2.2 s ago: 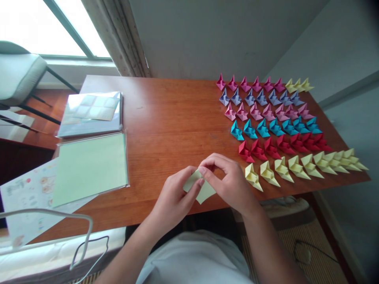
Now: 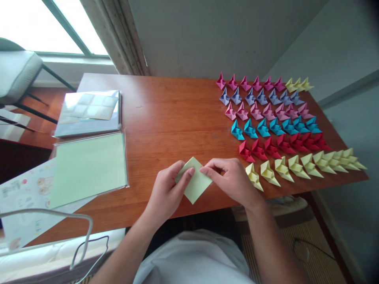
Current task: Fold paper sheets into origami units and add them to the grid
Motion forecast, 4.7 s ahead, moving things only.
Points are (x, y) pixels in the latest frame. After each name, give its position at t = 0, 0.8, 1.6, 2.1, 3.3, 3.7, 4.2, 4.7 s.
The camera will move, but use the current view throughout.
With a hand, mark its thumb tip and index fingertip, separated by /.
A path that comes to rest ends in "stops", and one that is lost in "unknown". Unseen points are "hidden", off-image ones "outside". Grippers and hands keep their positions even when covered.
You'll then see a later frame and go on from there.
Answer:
light green folded origami paper: (194, 180) (195, 174) (194, 172) (194, 171) (195, 171) (193, 170) (193, 170) (195, 173)
left hand: (195, 169)/(187, 183) (183, 169)/(186, 169) (184, 180)/(194, 171) (185, 179)/(194, 171) (186, 177)/(196, 170) (183, 183)/(197, 171) (191, 177)/(196, 174) (190, 177)/(195, 175)
right hand: (201, 169)/(204, 179) (205, 164)/(205, 171) (204, 163)/(204, 167) (207, 168)/(203, 167) (201, 178)/(195, 176) (201, 180)/(193, 178) (201, 182)/(194, 177) (209, 174)/(202, 175)

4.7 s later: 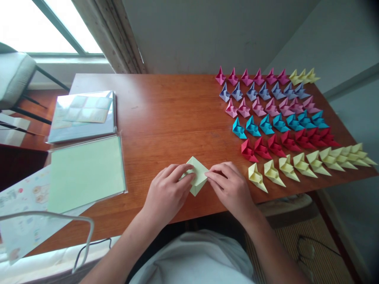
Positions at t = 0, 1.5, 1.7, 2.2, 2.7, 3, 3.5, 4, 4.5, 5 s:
light green folded origami paper: (195, 175) (197, 179) (197, 179) (196, 179) (199, 173) (199, 174) (202, 176) (203, 175) (197, 172) (197, 172)
left hand: (190, 180)/(196, 178) (191, 172)/(194, 162) (191, 173)/(193, 163) (189, 173)/(191, 162) (195, 192)/(202, 174) (197, 193)/(202, 173) (205, 197)/(201, 173) (218, 214)/(202, 175) (225, 220)/(213, 175) (224, 215)/(211, 174)
right hand: (211, 177)/(203, 177) (202, 167)/(206, 173) (202, 167)/(207, 174) (203, 167)/(207, 174) (202, 166)/(207, 174) (202, 165)/(206, 174) (197, 160)/(202, 163) (195, 159)/(203, 162) (205, 157)/(203, 162) (221, 181)/(209, 172)

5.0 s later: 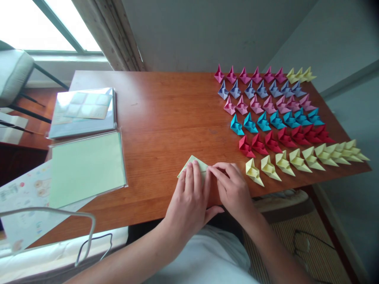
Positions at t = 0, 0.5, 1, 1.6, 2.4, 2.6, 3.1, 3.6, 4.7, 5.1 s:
light green folded origami paper: (195, 167) (196, 165) (197, 167) (197, 167) (197, 173) (197, 173) (197, 173) (195, 180) (191, 173) (192, 170)
left hand: (222, 208)/(209, 169) (218, 205)/(202, 169) (215, 212)/(203, 171) (214, 213)/(204, 171) (182, 206)/(177, 178) (179, 188)/(180, 172) (193, 170)/(194, 153) (190, 173)/(193, 173) (182, 176)/(188, 174) (183, 180)/(188, 176)
right hand: (219, 175)/(207, 167) (216, 181)/(204, 170) (217, 183)/(208, 170) (218, 182)/(211, 168) (219, 182)/(208, 169) (216, 179)/(207, 170) (206, 170)/(208, 168) (208, 171)/(201, 173) (204, 175)/(197, 172) (204, 179)/(198, 178)

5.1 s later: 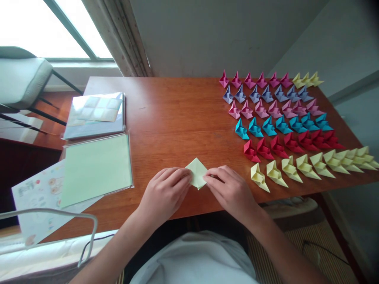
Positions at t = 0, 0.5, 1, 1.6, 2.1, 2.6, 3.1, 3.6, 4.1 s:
left hand: (188, 183)/(193, 179) (188, 168)/(191, 162) (189, 173)/(195, 165) (203, 188)/(202, 170) (204, 190)/(201, 169) (212, 206)/(203, 172) (214, 209)/(207, 180) (212, 204)/(202, 172) (214, 207)/(202, 173)
right hand: (209, 182)/(202, 181) (204, 169)/(203, 171) (204, 167)/(206, 171) (202, 162)/(199, 161) (200, 158)/(195, 159) stops

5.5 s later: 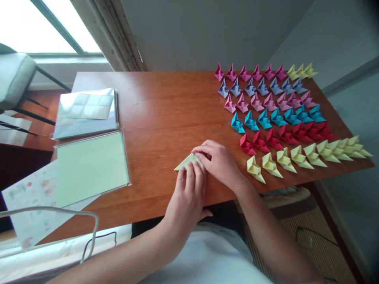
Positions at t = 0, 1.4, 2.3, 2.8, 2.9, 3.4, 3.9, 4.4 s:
light green folded origami paper: (189, 162) (192, 162) (191, 164) (197, 163) (196, 165) (199, 169) (195, 174) (197, 159)
left hand: (208, 212)/(203, 169) (211, 204)/(204, 170) (183, 189)/(173, 162) (190, 170)/(194, 155) (191, 169)/(193, 153) (199, 175)/(197, 176) (195, 167)/(192, 177) (191, 155)/(192, 154)
right hand: (198, 152)/(192, 154) (215, 182)/(206, 167) (209, 174)/(206, 171) (203, 169)/(203, 163) (205, 168)/(203, 167) (209, 165)/(209, 165) (210, 163)/(211, 172) (209, 160)/(203, 162)

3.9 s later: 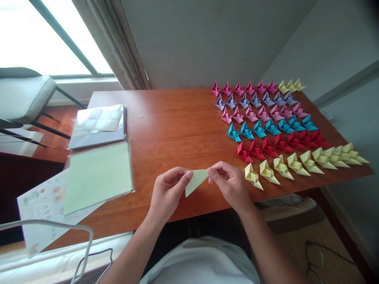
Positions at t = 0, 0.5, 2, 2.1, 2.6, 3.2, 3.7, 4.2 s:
light green folded origami paper: (195, 180) (197, 166) (200, 168) (201, 168) (205, 171) (208, 168) (206, 167) (197, 170)
left hand: (194, 173)/(192, 182) (191, 162)/(192, 161) (192, 168)/(195, 162) (192, 168)/(196, 162) (194, 172)/(198, 160) (203, 180)/(203, 164) (199, 180)/(203, 163) (191, 175)/(198, 161)
right hand: (208, 169)/(209, 178) (208, 166)/(203, 169) (204, 171)/(202, 170) (204, 171)/(202, 170) (204, 173)/(202, 172) (207, 170)/(204, 166) (207, 170)/(201, 163) (204, 175)/(195, 164)

